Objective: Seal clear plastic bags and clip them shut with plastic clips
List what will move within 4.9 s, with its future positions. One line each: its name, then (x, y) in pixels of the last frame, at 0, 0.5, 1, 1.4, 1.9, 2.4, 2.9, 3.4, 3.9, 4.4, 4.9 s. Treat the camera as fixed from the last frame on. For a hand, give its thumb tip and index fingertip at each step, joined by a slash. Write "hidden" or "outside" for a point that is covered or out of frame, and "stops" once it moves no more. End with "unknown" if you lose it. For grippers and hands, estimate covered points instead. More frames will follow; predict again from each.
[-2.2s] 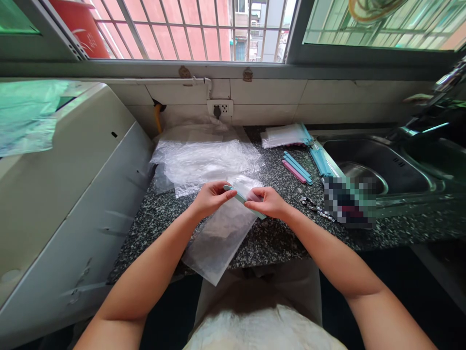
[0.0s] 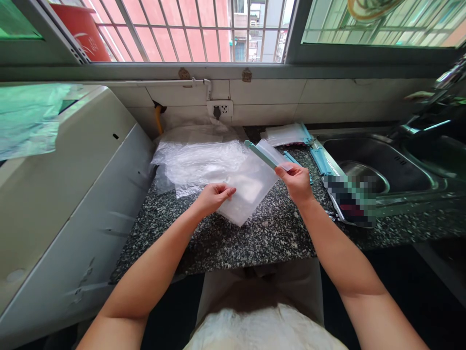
folded clear plastic bag: (251, 183) (254, 182) (242, 207) (237, 219) (242, 225) (244, 216) (244, 208) (242, 201) (238, 191) (230, 179) (224, 172)
teal plastic sealing clip: (263, 157) (266, 154) (248, 175) (241, 181) (242, 191) (244, 182) (239, 175) (234, 170) (228, 164) (218, 157) (209, 152)
left hand: (237, 191)/(229, 201) (238, 192)/(218, 202) (236, 189)/(229, 197) (234, 190)/(228, 195) (235, 188)/(228, 193) (232, 183)/(225, 187) (227, 178)/(220, 183) (221, 174)/(214, 176) (214, 169)/(208, 172) (203, 160)/(198, 170) (194, 156)/(190, 167)
right hand: (273, 168)/(275, 171) (276, 165)/(278, 168) (260, 181)/(264, 184) (255, 187)/(260, 190) (254, 194)/(261, 196) (251, 189)/(255, 189) (251, 188)/(255, 195) (251, 188)/(253, 198) (250, 189)/(254, 199) (249, 189)/(254, 199) (252, 190)/(258, 199)

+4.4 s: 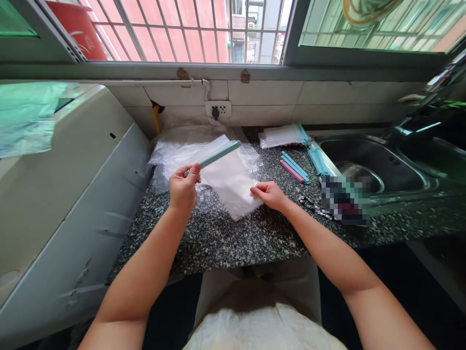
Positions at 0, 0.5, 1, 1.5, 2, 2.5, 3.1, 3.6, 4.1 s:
folded clear plastic bag: (229, 179) (223, 172) (220, 169) (231, 181) (242, 201) (240, 221) (237, 214) (260, 171) (284, 133)
teal plastic sealing clip: (216, 157) (207, 152) (203, 149) (219, 159) (235, 172) (240, 188) (245, 181) (277, 146) (313, 114)
left hand: (201, 159)/(197, 169) (193, 155)/(188, 166) (188, 154)/(183, 164) (203, 160)/(198, 171) (221, 174)/(215, 176) (234, 186)/(226, 186) (238, 191)/(232, 187) (239, 193)/(233, 191) (262, 139)/(257, 143)
right hand: (247, 189)/(253, 199) (250, 190)/(257, 199) (252, 189)/(259, 198) (250, 189)/(253, 192) (252, 185)/(254, 188) (256, 180)/(257, 174) (254, 186)/(258, 188) (283, 158)/(286, 164) (311, 130)/(318, 135)

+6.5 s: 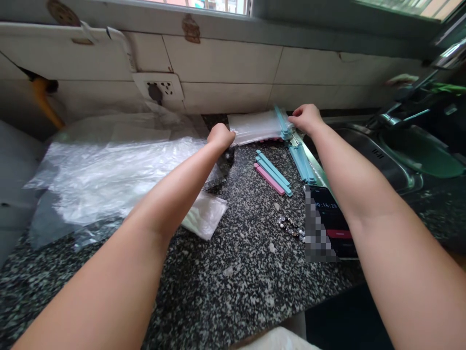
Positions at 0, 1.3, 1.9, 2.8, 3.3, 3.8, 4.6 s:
crinkled clear plastic bag: hidden (143, 175) (161, 170) (141, 186) (99, 219) (102, 291) outside
right hand: (287, 118)/(290, 116) (195, 170)/(194, 166) (200, 148)/(200, 149) (159, 157)/(165, 157) (173, 209)/(183, 211) (202, 262)/(201, 259) outside

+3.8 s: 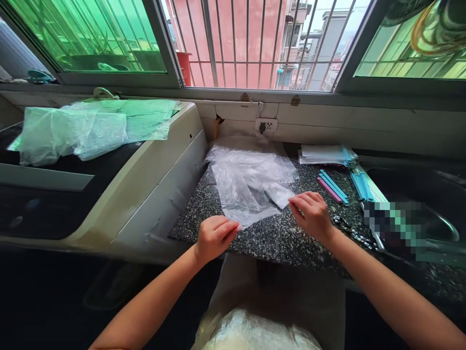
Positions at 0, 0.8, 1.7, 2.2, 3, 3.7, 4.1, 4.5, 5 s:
crinkled clear plastic bag: (253, 194) (256, 216) (299, 204) (303, 197) (315, 192) (295, 218) (293, 218) (292, 214) (288, 211)
left hand: (238, 227)/(240, 227) (245, 227)/(245, 224) (242, 199)/(240, 203) (258, 177)/(252, 181) (252, 190)/(249, 185) (270, 190)/(271, 179) (291, 192)/(287, 196) (277, 207)/(271, 204) (280, 205)/(272, 202)
right hand: (289, 204)/(287, 204) (295, 236)/(286, 237) (356, 186)/(351, 189) (358, 167)/(357, 175) (396, 177)/(392, 179) (357, 173)/(353, 177) (343, 180)/(340, 181) (336, 178)/(332, 180) (323, 184)/(321, 184)

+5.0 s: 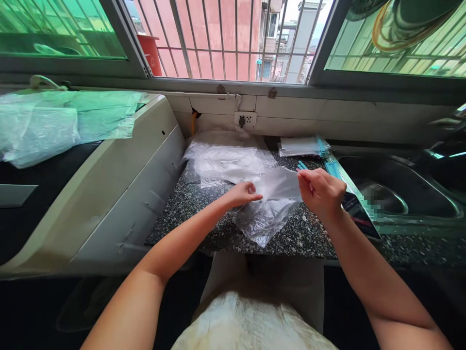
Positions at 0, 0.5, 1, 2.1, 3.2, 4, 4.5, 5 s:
crinkled clear plastic bag: (268, 204) (265, 211) (260, 204) (258, 198) (246, 206) (239, 209) (246, 221) (245, 217)
left hand: (261, 198)/(253, 196) (240, 206)/(238, 208) (257, 196)/(250, 198) (260, 195)/(254, 197) (222, 198)/(227, 198) (215, 186)/(222, 185) (260, 201)/(255, 191) (244, 191)/(246, 196)
right hand: (298, 176)/(296, 176) (292, 181)/(290, 180) (279, 197)/(275, 197) (261, 208)/(257, 206) (266, 184)/(266, 186) (261, 193)/(263, 197) (258, 193)/(257, 198) (274, 197)/(274, 204)

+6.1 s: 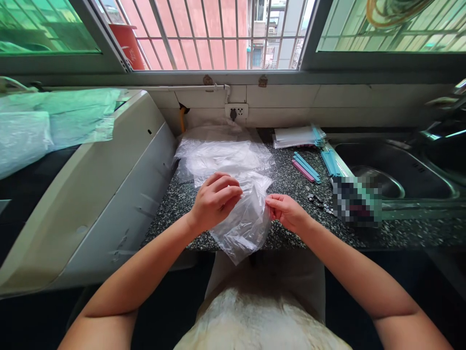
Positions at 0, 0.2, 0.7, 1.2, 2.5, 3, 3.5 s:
crinkled clear plastic bag: (242, 216) (243, 216) (241, 211) (245, 208) (263, 183) (260, 184) (262, 187)
left hand: (240, 193)/(243, 196) (235, 192)/(238, 195) (227, 186)/(228, 190) (244, 186)/(244, 190) (242, 168)/(247, 172) (243, 171)/(239, 172) (250, 166)/(247, 160)
right hand: (264, 200)/(269, 207) (268, 197)/(271, 204) (276, 193)/(279, 199) (279, 183)/(279, 182) (279, 168)/(280, 171) (275, 170)/(277, 172) (280, 167)/(279, 169)

